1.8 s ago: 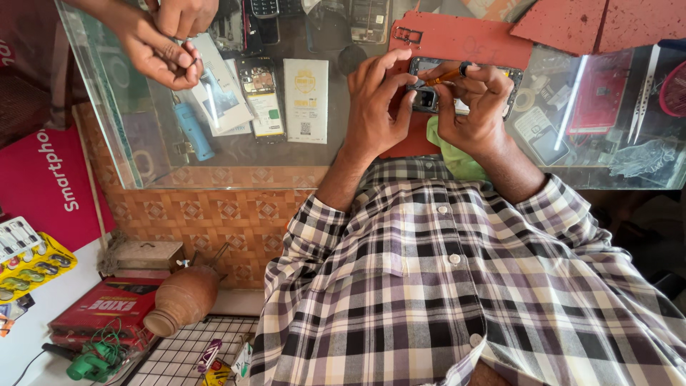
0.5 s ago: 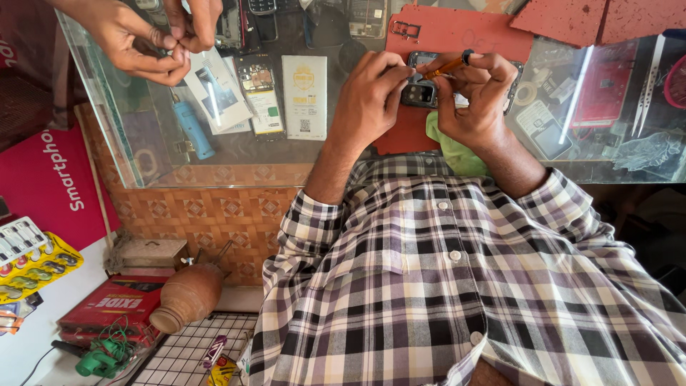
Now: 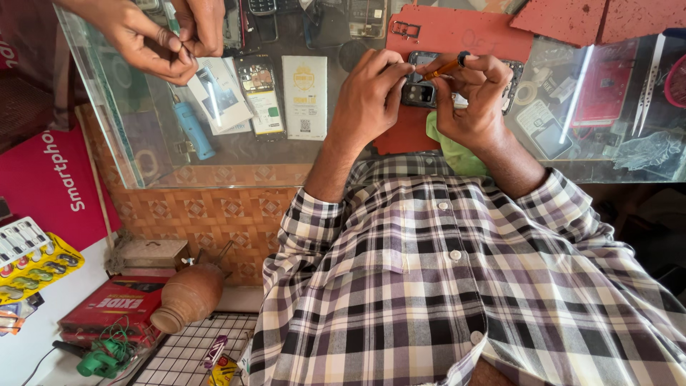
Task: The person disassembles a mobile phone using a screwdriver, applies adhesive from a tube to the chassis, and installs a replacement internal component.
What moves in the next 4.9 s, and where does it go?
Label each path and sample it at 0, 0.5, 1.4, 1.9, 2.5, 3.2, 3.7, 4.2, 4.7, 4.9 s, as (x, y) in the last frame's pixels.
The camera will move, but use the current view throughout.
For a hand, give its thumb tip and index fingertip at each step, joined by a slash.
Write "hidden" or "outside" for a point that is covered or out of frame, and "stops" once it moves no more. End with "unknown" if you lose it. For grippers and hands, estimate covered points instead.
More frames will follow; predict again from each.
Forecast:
orange precision screwdriver: (445, 68) (445, 66) (442, 67) (438, 71) (428, 76) (435, 69) (430, 76) (436, 70) (545, 93) (523, 104)
left hand: (404, 78)/(409, 67) (404, 81)/(409, 72) (400, 82)/(407, 73) (402, 81)/(406, 71) (378, 69)/(378, 62) (373, 67)/(370, 65) (373, 74)/(357, 73) (399, 97)/(385, 82) (415, 124)/(408, 111) (444, 157)/(444, 145)
right hand: (438, 78)/(463, 59) (437, 79)/(464, 60) (436, 78)/(461, 60) (431, 81)/(456, 67) (415, 84)/(438, 72) (419, 86)/(438, 69) (414, 88)/(434, 73) (418, 84)/(442, 69) (526, 101)/(541, 89) (501, 109)/(514, 110)

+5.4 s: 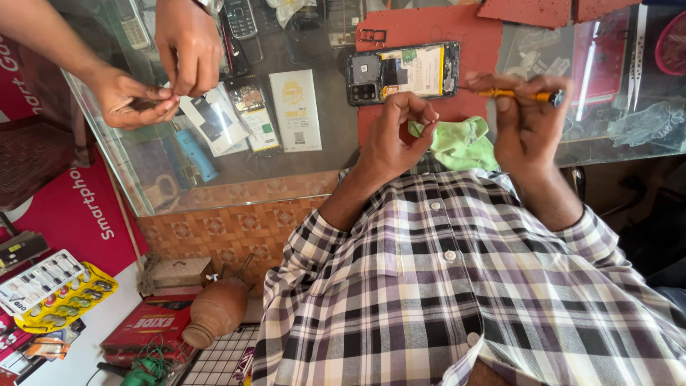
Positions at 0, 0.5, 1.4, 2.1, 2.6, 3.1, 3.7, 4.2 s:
orange precision screwdriver: (520, 94) (487, 123) (465, 71) (459, 72) (460, 70) (461, 69) (454, 64) (459, 68)
left hand: (436, 126)/(421, 104) (439, 125)/(418, 101) (439, 79)/(430, 47) (429, 80)/(433, 50) (394, 57)/(390, 45) (365, 40)/(371, 30) (376, 32)/(371, 38) (375, 39)/(366, 32)
right hand: (500, 96)/(513, 87) (476, 123)/(519, 123) (466, 78)/(485, 66) (466, 76)/(478, 66) (441, 74)/(478, 55) (436, 75)/(478, 52) (450, 77)/(480, 56) (440, 80)/(476, 60)

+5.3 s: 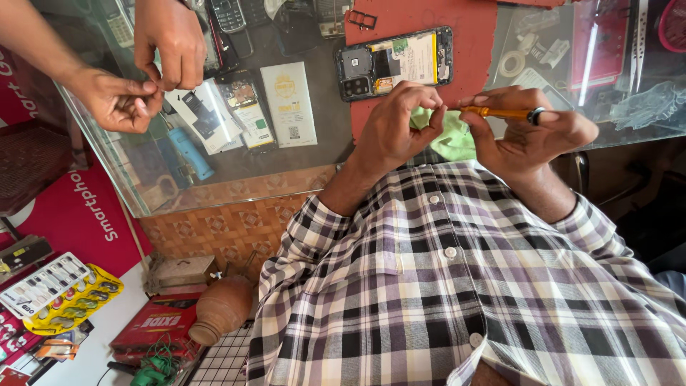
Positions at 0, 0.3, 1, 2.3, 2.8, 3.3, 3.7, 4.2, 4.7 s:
orange precision screwdriver: (502, 113) (503, 115) (475, 83) (468, 78) (470, 75) (467, 74) (466, 71) (470, 74) (470, 79)
left hand: (446, 109)/(430, 97) (451, 116)/(434, 107) (448, 89)/(440, 72) (425, 80)/(419, 60) (360, 24)/(354, 18) (367, 24)/(362, 8) (414, 66)/(405, 65) (423, 73)/(413, 59) (422, 71)/(412, 58)
right hand: (466, 110)/(536, 114) (465, 111)/(536, 112) (470, 86)/(495, 82) (452, 79)/(487, 70) (460, 77)/(509, 65) (453, 77)/(490, 65) (449, 85)/(486, 66) (458, 82)/(489, 68) (456, 85)/(485, 76)

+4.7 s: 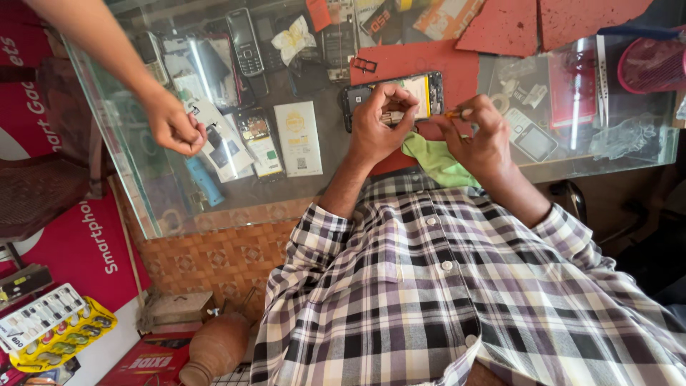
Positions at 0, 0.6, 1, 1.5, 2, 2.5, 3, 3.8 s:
left hand: (415, 107)/(406, 95) (416, 106)/(407, 96) (416, 107)/(406, 97) (421, 112)/(410, 101) (428, 121)/(403, 105) (428, 119)/(405, 105) (432, 119)/(411, 101) (428, 119)/(423, 103)
right hand: (444, 118)/(468, 110) (439, 117)/(462, 105) (444, 115)/(463, 101) (441, 112)/(461, 105) (449, 115)/(489, 109) (447, 118)/(486, 114) (446, 118)/(470, 114) (447, 115)/(466, 108)

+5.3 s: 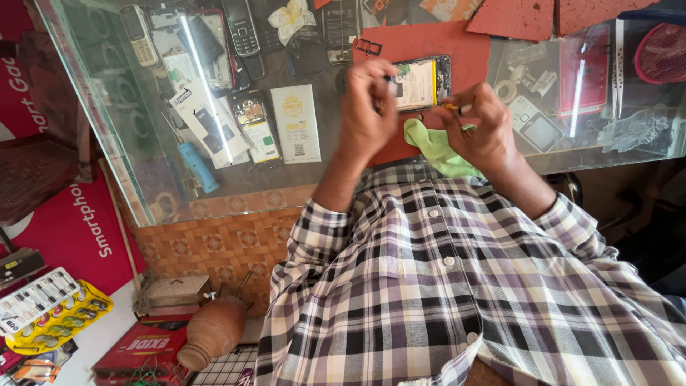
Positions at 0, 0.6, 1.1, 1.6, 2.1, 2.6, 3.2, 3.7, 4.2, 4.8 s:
orange precision screwdriver: (450, 106) (453, 104) (454, 103) (457, 99) (449, 103) (491, 90) (473, 95) (457, 68) (455, 68) (462, 66)
left hand: (393, 83)/(380, 70) (365, 59)/(360, 58) (371, 48)/(358, 40) (397, 85)/(386, 84) (401, 89)/(384, 78) (431, 104)/(408, 92) (436, 102)/(408, 92) (431, 84)/(424, 59) (434, 86)/(426, 57) (437, 90)/(428, 57)
right hand: (435, 108)/(466, 98) (431, 112)/(463, 98) (432, 104)/(469, 87) (441, 103)/(472, 92) (432, 116)/(458, 106) (468, 94)/(523, 86) (458, 100)/(500, 90) (459, 70)/(477, 51) (461, 71)/(476, 53) (446, 66)/(479, 49)

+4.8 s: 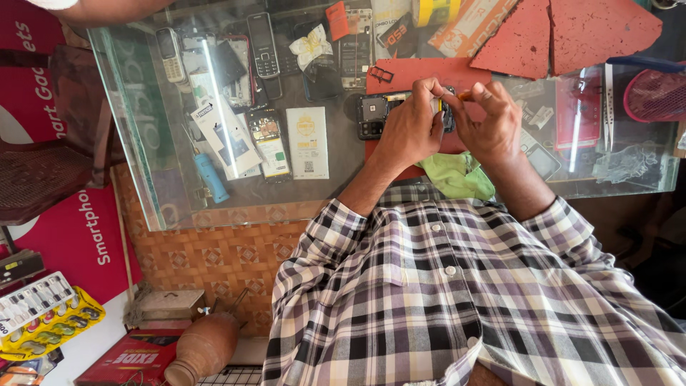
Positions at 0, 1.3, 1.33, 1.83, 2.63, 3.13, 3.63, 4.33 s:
orange precision screwdriver: (466, 95) (461, 88) (463, 87) (500, 85) hidden hidden hidden hidden
opened black smartphone: (406, 114) (406, 113) (406, 113) (406, 113) (406, 113) (407, 113) (466, 116) (474, 125)
black SIM card tray: (381, 74) (381, 74) (381, 74) (383, 78) (339, 100) (333, 109) (413, 106) (446, 112)
left hand: (442, 116)/(436, 85) (384, 86)/(377, 69) (383, 85)/(376, 66) (387, 82)/(379, 77) (330, 96)/(321, 90) (321, 110)/(317, 101) (397, 112)/(395, 99) (425, 124)/(424, 109)
right hand: (451, 95)/(482, 80) (452, 92)/(471, 76) (451, 92)/(472, 75) (493, 90)/(524, 79) (512, 124)/(538, 91) (414, 142)/(411, 81) (484, 113)/(456, 101) (486, 129)/(460, 103)

